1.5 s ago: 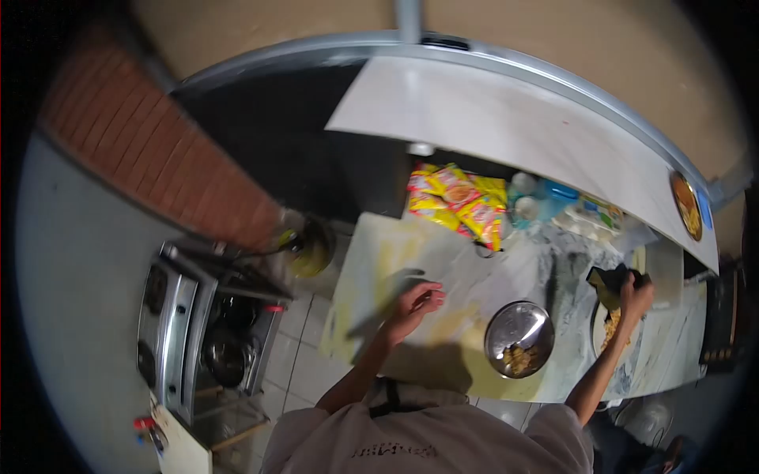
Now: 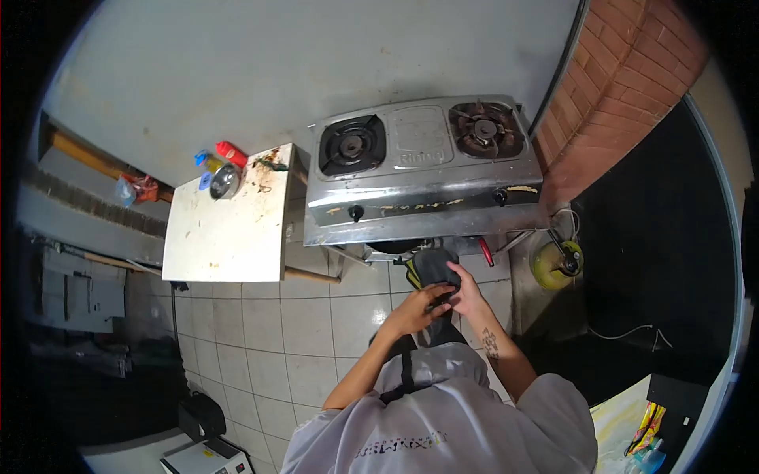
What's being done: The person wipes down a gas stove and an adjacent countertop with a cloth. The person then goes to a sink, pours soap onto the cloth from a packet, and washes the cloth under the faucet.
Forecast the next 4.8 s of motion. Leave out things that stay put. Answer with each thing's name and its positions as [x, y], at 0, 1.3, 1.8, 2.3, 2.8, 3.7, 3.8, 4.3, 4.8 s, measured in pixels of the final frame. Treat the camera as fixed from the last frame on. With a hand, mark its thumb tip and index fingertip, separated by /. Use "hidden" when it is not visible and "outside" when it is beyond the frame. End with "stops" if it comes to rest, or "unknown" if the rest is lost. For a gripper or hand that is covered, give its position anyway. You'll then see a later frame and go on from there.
dark grey and yellow cloth: [433, 269] [531, 161] [529, 162] [494, 173] [391, 175] [511, 168] [501, 171] [384, 179] [312, 189]
left hand: [449, 307]/[454, 289] [342, 170]/[341, 172] [301, 189]/[308, 197] [296, 194]/[307, 201] [298, 192]/[307, 199] [297, 189]/[308, 197] [296, 190]/[308, 198] [293, 193]/[307, 199] [270, 200]/[291, 206]
right hand: [453, 261]/[436, 270] [514, 169]/[531, 151] [521, 167]/[529, 149] [476, 171]/[491, 158] [373, 189]/[380, 170] [495, 166]/[509, 157] [483, 170]/[498, 160] [365, 190]/[375, 170] [298, 203]/[304, 183]

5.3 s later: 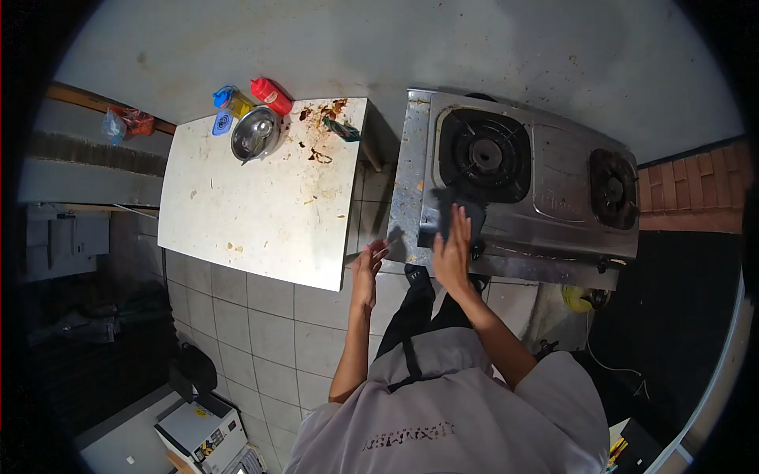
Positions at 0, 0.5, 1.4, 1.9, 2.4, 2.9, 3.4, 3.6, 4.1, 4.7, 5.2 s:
dark grey and yellow cloth: [457, 216] [432, 202] [553, 237] [487, 227] [428, 219] [557, 239] [545, 231] [550, 212] [559, 168] [560, 153] [579, 192]
left hand: [364, 245]/[381, 242] [382, 234]/[397, 232] [419, 225]/[418, 219] [403, 221]/[410, 213] [368, 233]/[380, 229] [423, 223]/[419, 217] [428, 224]/[422, 217] stops
right hand: [442, 235]/[457, 210] [411, 221]/[427, 186] [537, 247]/[551, 231] [457, 238]/[481, 213] [435, 216]/[438, 200] [547, 247]/[561, 232] [516, 244]/[541, 219] unknown

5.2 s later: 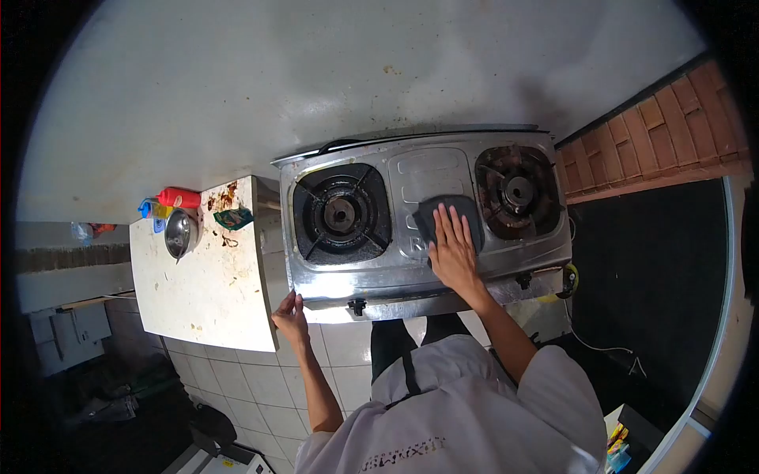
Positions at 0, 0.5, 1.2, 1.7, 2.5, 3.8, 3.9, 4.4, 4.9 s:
dark grey and yellow cloth: [448, 224] [422, 154] [458, 231] [452, 156] [450, 214] [454, 141] [456, 136] [506, 138] [536, 141]
right hand: [433, 244]/[440, 212] [401, 164]/[407, 137] [443, 257]/[453, 226] [446, 173]/[450, 149] [440, 238]/[438, 214] [445, 156]/[447, 138] [450, 155]/[446, 145] [521, 144]/[503, 138] [551, 146]/[540, 142]

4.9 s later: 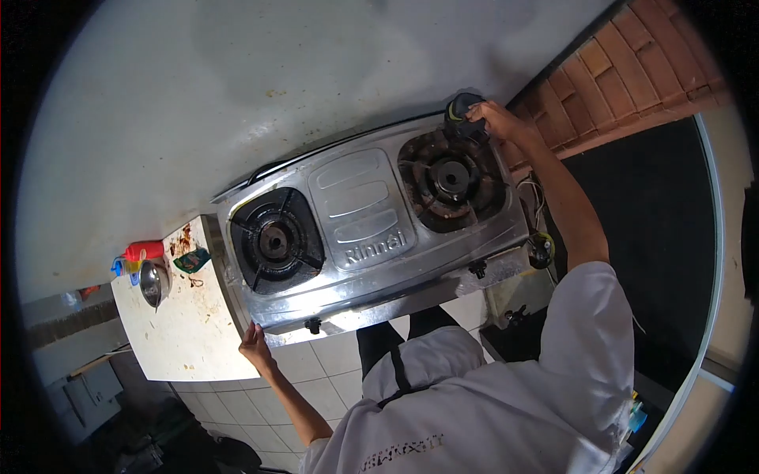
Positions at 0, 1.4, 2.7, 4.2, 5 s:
dark grey and yellow cloth: [465, 117] [488, 121] [455, 115] [221, 194] [224, 198]
right hand: [483, 119]/[470, 117] [508, 139]/[490, 124] [473, 118]/[456, 113] [208, 213]/[211, 201] [214, 212]/[215, 202]

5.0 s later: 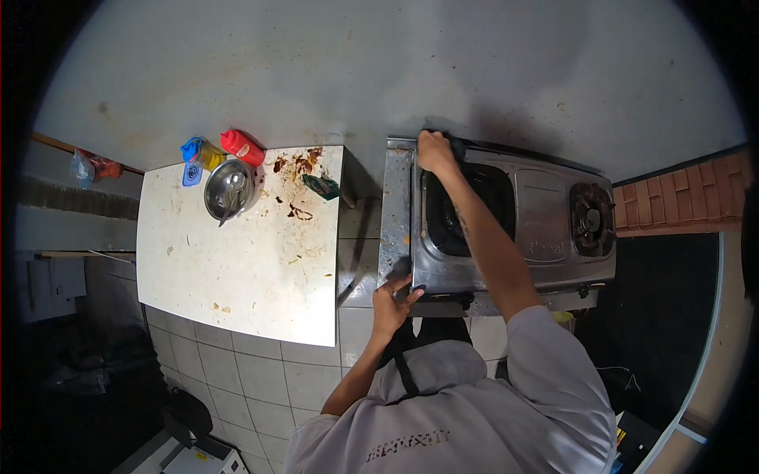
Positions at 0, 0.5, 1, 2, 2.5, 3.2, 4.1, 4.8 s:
dark grey and yellow cloth: [445, 145] [423, 165] [422, 223] [431, 269] [426, 262] [421, 251] [419, 162] [416, 224]
left hand: [421, 292]/[410, 279] [423, 295]/[410, 278] [406, 295]/[398, 285] [392, 283]/[389, 273] [390, 285]/[389, 275] [382, 276]/[378, 265] [377, 264]/[375, 255] [371, 285]/[370, 274]
right hand: [424, 150]/[425, 142] [396, 184]/[396, 181] [394, 237]/[396, 236] [423, 291]/[424, 268] [414, 283]/[421, 257] [415, 264]/[422, 235] [408, 186]/[423, 158] [411, 240]/[413, 212]

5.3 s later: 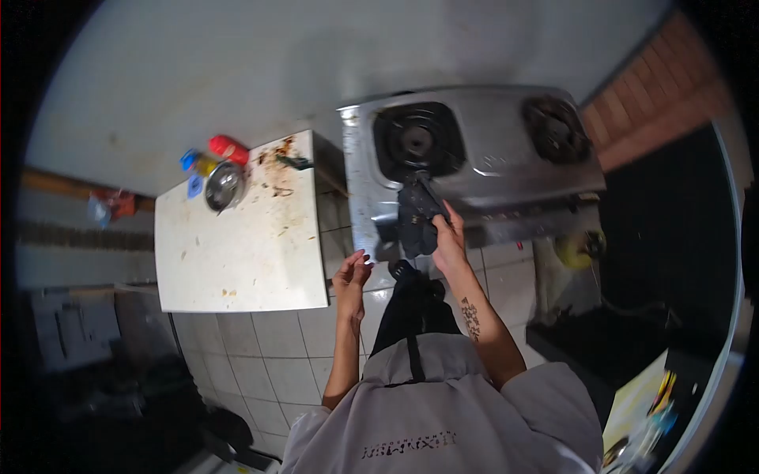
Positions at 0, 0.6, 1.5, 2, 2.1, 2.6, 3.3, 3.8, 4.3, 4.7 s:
dark grey and yellow cloth: [419, 216] [486, 276] [598, 222] [589, 225] [577, 227] [513, 236] [517, 230] [513, 233] [454, 243] [396, 253]
left hand: [362, 260]/[363, 252] [431, 268]/[434, 259] [529, 253]/[526, 250] [497, 260]/[491, 256] [476, 263]/[470, 259] [421, 270]/[420, 264] [401, 278]/[401, 272] [389, 285]/[389, 278] [312, 288]/[316, 283] [289, 286]/[294, 281]
right hand: [432, 219]/[431, 198] [494, 292]/[487, 272] [589, 233]/[598, 216] [571, 232]/[585, 214] [559, 232]/[568, 213] [485, 243]/[491, 225] [518, 246]/[525, 219] [507, 249]/[516, 223] [442, 256]/[456, 234] [381, 261]/[393, 242]

